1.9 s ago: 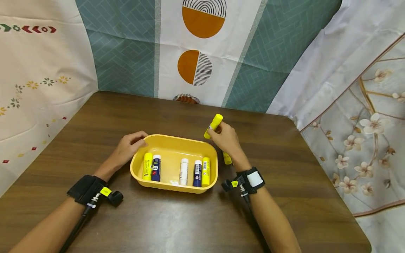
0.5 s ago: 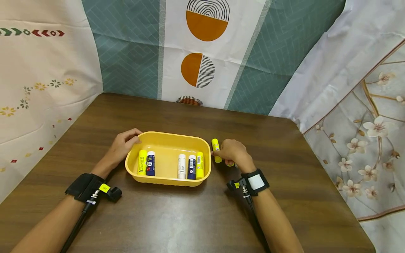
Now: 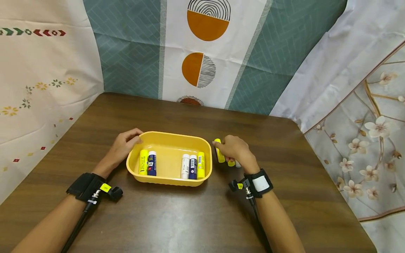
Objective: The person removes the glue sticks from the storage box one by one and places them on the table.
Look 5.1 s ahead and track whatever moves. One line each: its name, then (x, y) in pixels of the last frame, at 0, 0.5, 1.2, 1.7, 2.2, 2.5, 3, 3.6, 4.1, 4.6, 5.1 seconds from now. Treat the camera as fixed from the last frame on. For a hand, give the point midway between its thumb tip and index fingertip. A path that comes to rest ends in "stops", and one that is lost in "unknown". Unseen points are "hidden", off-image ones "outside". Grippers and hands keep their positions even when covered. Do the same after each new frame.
dark blue glue stick: (193, 167) (193, 167) (193, 167) (187, 169) (188, 168) (182, 168) (183, 167) (183, 165) (180, 163) (183, 159) (189, 157)
white glue stick: (185, 167) (185, 167) (185, 167) (178, 167) (177, 168) (171, 168) stops
right hand: (216, 151) (210, 148) (187, 151) (176, 159) (176, 162) (176, 162) (175, 164) (177, 164) (177, 164) (179, 163) (180, 161)

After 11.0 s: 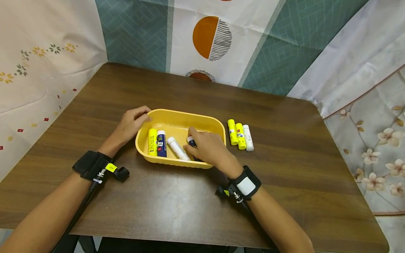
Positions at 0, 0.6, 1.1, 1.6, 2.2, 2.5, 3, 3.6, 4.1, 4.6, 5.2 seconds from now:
dark blue glue stick: (193, 145) (193, 144) (193, 144) (193, 142) (193, 141) (193, 141) (193, 140) (193, 142) (193, 143) (202, 129) (212, 119)
right hand: (185, 143) (185, 142) (185, 141) (185, 140) (186, 139) (186, 138) (186, 138) (185, 139) (185, 139) (194, 118) (200, 113)

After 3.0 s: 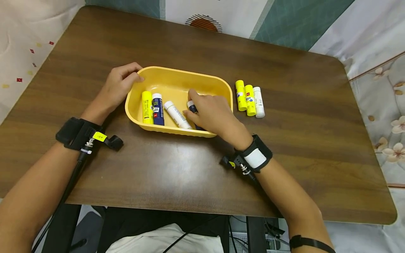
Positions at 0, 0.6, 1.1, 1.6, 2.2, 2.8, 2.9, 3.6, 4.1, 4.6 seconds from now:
dark blue glue stick: (194, 110) (193, 113) (193, 114) (202, 97) (217, 84) (192, 125) (190, 130) (189, 126) (183, 140) (235, 109)
right hand: (185, 108) (185, 109) (184, 108) (195, 83) (202, 76) (185, 121) (186, 125) (184, 118) (181, 129) (226, 98)

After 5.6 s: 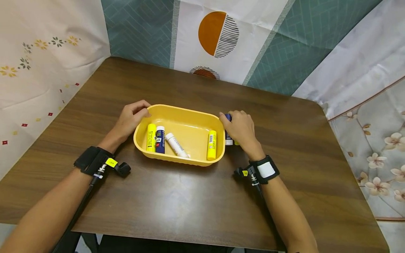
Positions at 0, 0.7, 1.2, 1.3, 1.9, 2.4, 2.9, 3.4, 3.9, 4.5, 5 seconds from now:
right hand: (222, 119) (222, 120) (225, 116) (225, 111) (187, 135) (176, 152) (180, 151) stops

